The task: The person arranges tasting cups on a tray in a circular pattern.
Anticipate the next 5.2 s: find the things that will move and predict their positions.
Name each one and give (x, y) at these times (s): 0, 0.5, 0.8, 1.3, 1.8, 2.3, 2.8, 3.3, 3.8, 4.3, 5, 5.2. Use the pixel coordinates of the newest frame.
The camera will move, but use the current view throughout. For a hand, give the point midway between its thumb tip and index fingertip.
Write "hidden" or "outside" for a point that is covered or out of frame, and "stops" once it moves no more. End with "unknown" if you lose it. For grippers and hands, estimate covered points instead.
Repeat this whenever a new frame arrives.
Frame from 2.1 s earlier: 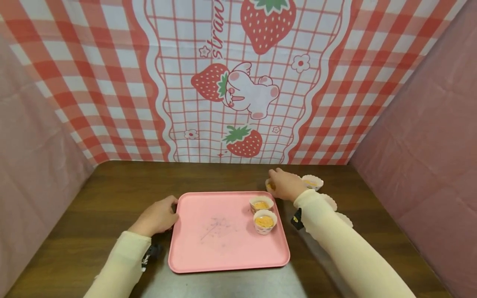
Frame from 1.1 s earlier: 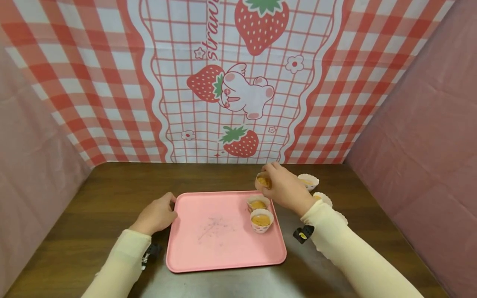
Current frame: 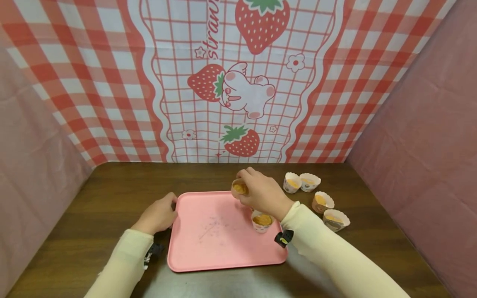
right hand: (241, 188) (238, 192) (237, 194) (239, 194) (257, 183) (273, 180) (273, 182) (270, 185) (271, 186) (289, 181) stops

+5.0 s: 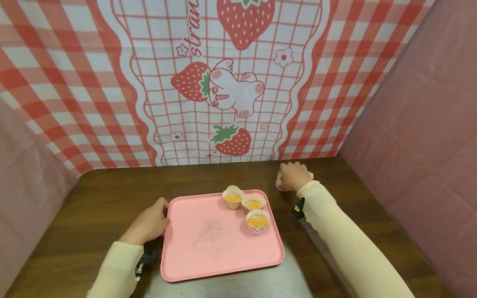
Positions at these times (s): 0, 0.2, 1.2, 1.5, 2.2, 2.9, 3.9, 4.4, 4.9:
white patterned paper cup with orange filling: (282, 181) (281, 182) (271, 179) (266, 181) (263, 183) (260, 184) (255, 189) (246, 195) (234, 212)
right hand: (285, 177) (283, 177) (273, 176) (268, 177) (265, 179) (261, 183) (255, 185) (246, 192) (235, 209)

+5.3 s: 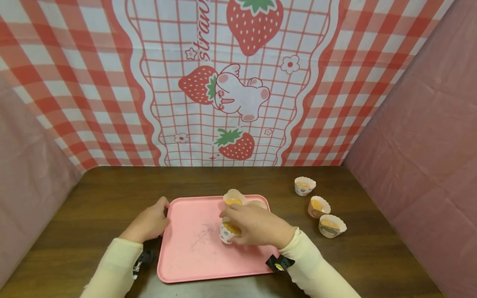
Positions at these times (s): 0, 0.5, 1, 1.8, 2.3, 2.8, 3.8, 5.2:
white patterned paper cup with orange filling: (230, 232) (231, 239) (235, 240) stops
right hand: (231, 228) (231, 238) (234, 239) (243, 198) (245, 196) (247, 195) (252, 199) (302, 183)

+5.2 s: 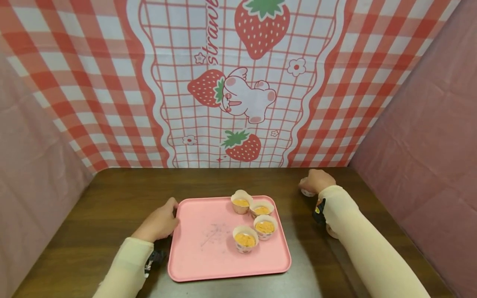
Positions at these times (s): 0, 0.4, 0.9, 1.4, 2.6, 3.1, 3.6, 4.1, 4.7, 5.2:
white patterned paper cup with orange filling: (307, 188) (308, 187) (304, 187) (293, 176) (260, 180) (256, 183) (254, 183) (252, 184) (252, 186) (236, 200)
right hand: (309, 184) (309, 180) (307, 179) (293, 174) (263, 179) (258, 182) (256, 182) (254, 184) (253, 186) (236, 199)

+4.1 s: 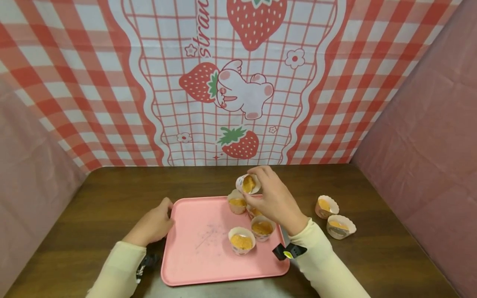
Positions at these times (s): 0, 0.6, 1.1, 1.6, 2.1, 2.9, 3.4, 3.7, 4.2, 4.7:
white patterned paper cup with orange filling: (248, 185) (248, 186) (230, 201) (212, 213) (216, 214) (221, 208) stops
right hand: (250, 184) (249, 186) (232, 200) (214, 209) (217, 210) (229, 198) (253, 188) stops

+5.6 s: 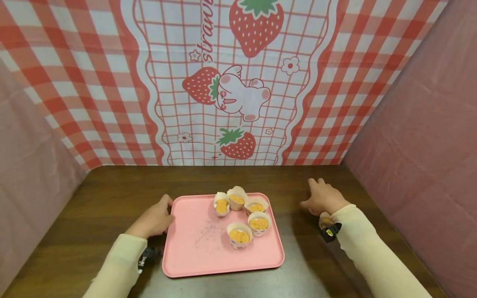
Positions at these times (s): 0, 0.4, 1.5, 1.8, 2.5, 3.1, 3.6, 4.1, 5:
brown patterned paper cup with orange filling: (315, 205) (314, 206) (248, 196) (218, 214) (211, 224) (207, 218) stops
right hand: (308, 193) (317, 200) (248, 197) (219, 216) (215, 222) (211, 215) (232, 186) (268, 183) (278, 184)

